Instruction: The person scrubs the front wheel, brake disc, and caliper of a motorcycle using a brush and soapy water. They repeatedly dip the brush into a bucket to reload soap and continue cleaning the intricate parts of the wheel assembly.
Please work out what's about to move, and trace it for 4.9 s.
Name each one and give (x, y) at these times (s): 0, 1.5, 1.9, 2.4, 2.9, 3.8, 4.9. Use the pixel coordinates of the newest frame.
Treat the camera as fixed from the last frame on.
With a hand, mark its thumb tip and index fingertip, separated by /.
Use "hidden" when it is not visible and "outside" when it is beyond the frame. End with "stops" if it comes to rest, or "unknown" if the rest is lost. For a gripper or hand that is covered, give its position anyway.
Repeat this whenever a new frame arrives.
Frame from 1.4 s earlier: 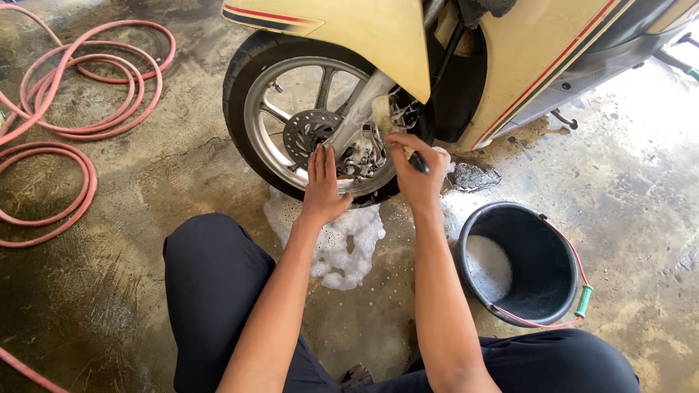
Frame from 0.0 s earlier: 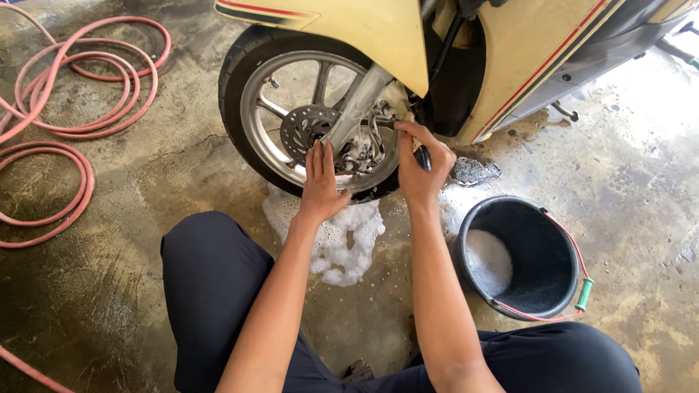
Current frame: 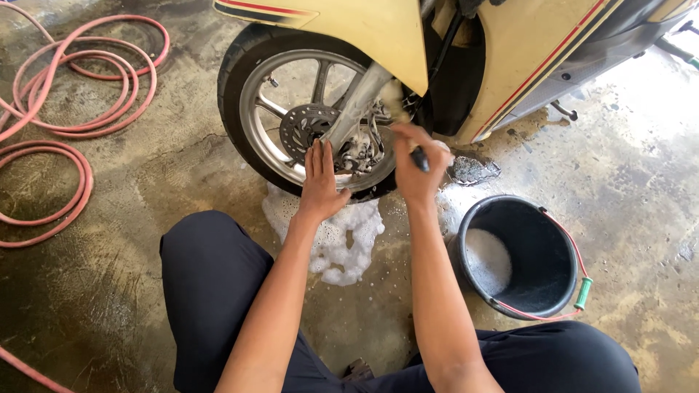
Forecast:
paintbrush with black handle: (406, 131) (406, 135) (390, 143) (388, 137) (394, 135) (476, 181) (483, 249)
left hand: (347, 189)/(328, 142) (347, 188)/(327, 142) (349, 190)/(328, 144) (349, 188)/(328, 142) (348, 188)/(327, 141) (406, 200)/(421, 164) (434, 233)/(450, 211)
right hand: (402, 137)/(390, 132) (404, 136)/(390, 131) (386, 143)/(374, 140) (388, 141)/(374, 138) (389, 142)/(375, 138) (472, 181)/(471, 175) (476, 252)/(476, 249)

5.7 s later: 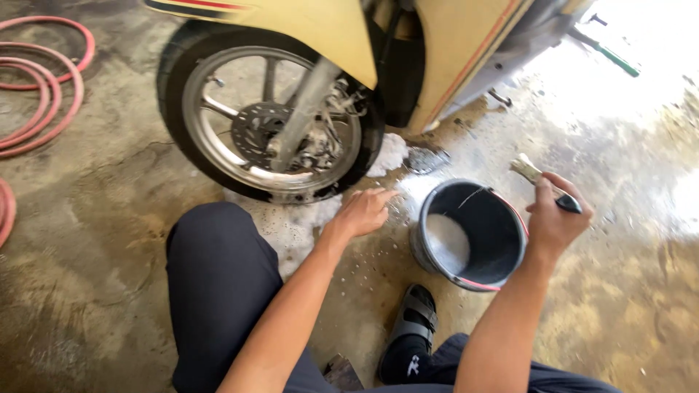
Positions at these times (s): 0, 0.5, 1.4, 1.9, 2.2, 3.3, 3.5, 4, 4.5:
paintbrush with black handle: (545, 187) (527, 186) (390, 132) (370, 132) (370, 133) (380, 125) (383, 125) (375, 126) (376, 126)
left hand: (376, 209)/(399, 190) (378, 207)/(395, 187) (332, 169)/(341, 146) (298, 167)/(296, 124) (301, 167)/(290, 127) (309, 167)/(294, 129) (306, 167)/(292, 133) stops
right hand: (541, 180)/(545, 173) (524, 182)/(526, 175) (390, 141)/(390, 122) (363, 128)/(355, 123) (360, 133)/(353, 121) (377, 126)/(366, 109) (384, 127)/(372, 113) (370, 127)/(357, 113) (372, 127)/(358, 115)

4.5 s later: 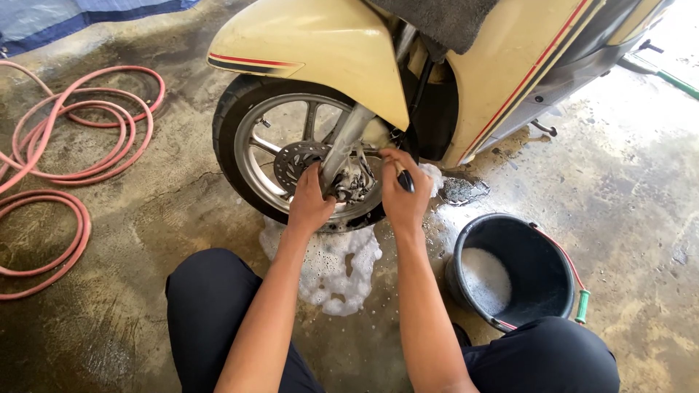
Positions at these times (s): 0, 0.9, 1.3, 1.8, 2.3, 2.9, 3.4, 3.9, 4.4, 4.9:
paintbrush with black handle: (394, 162) (381, 170) (392, 171) (381, 179) (373, 179) (372, 180) (366, 182) (361, 188) (363, 192) (393, 202)
left hand: (329, 195)/(317, 162) (328, 198)/(316, 164) (329, 199)/(316, 165) (329, 200)/(314, 164) (330, 200)/(315, 166) (330, 202)/(316, 167) (330, 200)/(316, 164) (330, 199)/(317, 163) (323, 200)/(318, 163) (309, 196)/(313, 169)
right hand: (390, 162)/(377, 153) (374, 171)/(363, 166) (388, 169)/(375, 157) (375, 177)/(363, 166) (369, 182)/(357, 173) (369, 181)/(359, 172) (364, 185)/(355, 178) (362, 191)/(349, 185) (365, 192)/(353, 187) (394, 209)/(385, 203)

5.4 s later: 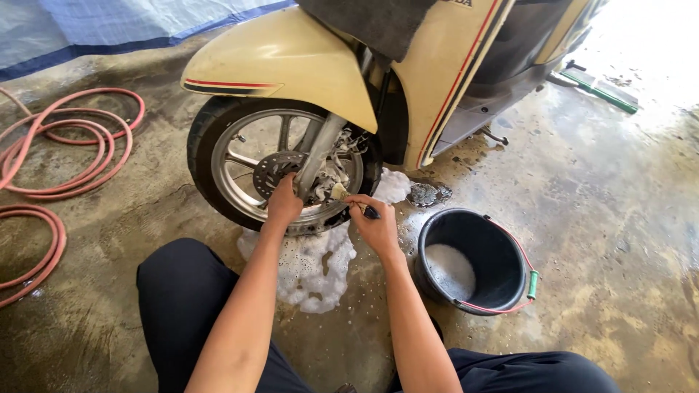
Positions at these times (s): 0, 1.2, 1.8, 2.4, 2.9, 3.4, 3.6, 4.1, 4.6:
paintbrush with black handle: (354, 202) (339, 196) (347, 189) (345, 183) (360, 168) (344, 187) (334, 202) (334, 213) (341, 208)
motorcycle front wheel: (286, 162) (287, 162) (283, 164) (284, 166) (271, 169) stops
left hand: (291, 200)/(293, 175) (281, 177)/(278, 149) (291, 181)/(281, 154) (290, 177)/(282, 162) (290, 180)/(284, 167) (284, 192)/(283, 162) stops
right hand: (354, 209)/(346, 204) (338, 202)/(329, 196) (343, 191)/(338, 185) (345, 184)/(339, 176) (358, 171)/(353, 161) (343, 192)/(333, 184) (334, 207)/(324, 200) (332, 218)/(328, 205) (341, 215)/(334, 204)

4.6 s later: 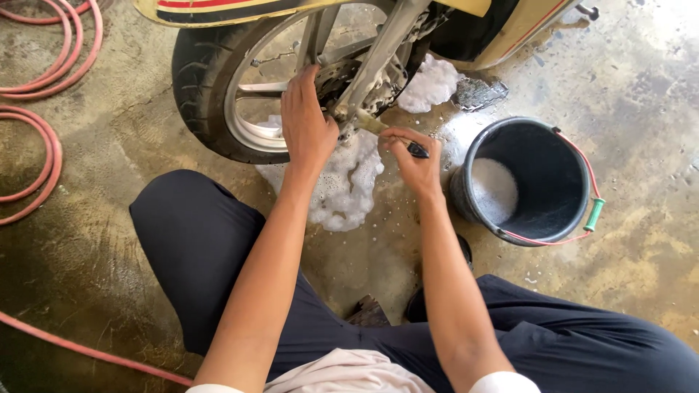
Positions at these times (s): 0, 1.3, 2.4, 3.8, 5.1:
paintbrush with black handle: (391, 134) (374, 135) (370, 134) (388, 126) (385, 134)
right hand: (391, 144)/(382, 129) (371, 142)/(362, 130) (365, 139)/(356, 128) (387, 134)/(380, 122) (381, 143)/(373, 131)

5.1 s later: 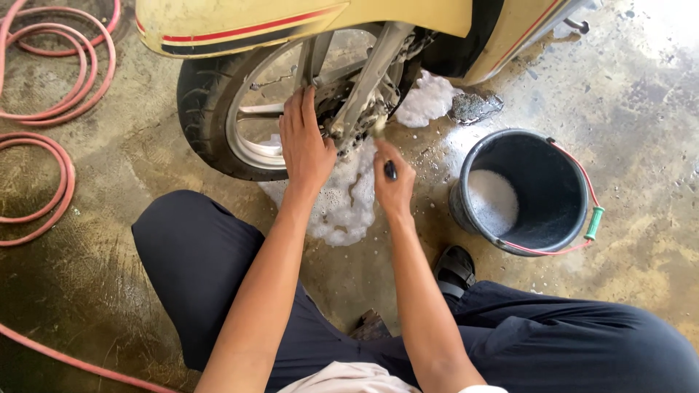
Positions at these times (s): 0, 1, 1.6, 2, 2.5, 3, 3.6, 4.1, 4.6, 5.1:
paintbrush with black handle: (383, 150) (478, 186) (512, 174) (551, 155) (550, 144) (465, 109) (428, 74) (421, 51) (429, 57) (414, 54)
motorcycle front wheel: (298, 97) (298, 97) (298, 97) (298, 97) (298, 97) (298, 97) (299, 108) (309, 102) stops
left hand: (322, 137)/(313, 88) (418, 194)/(443, 177) (416, 191)/(443, 170) (420, 188)/(448, 163) (416, 189)/(443, 165) (394, 167)/(415, 136) (360, 139)/(364, 98) (352, 136)/(334, 87) (346, 133)/(336, 86) (349, 139)/(336, 91)
right hand: (380, 158)/(371, 146) (474, 189)/(473, 182) (504, 176)/(507, 171) (546, 159)/(547, 149) (544, 153)/(546, 138) (458, 122)/(456, 104) (418, 74)/(411, 58) (412, 38)/(411, 30) (423, 62)/(417, 50) (420, 63)/(408, 49)

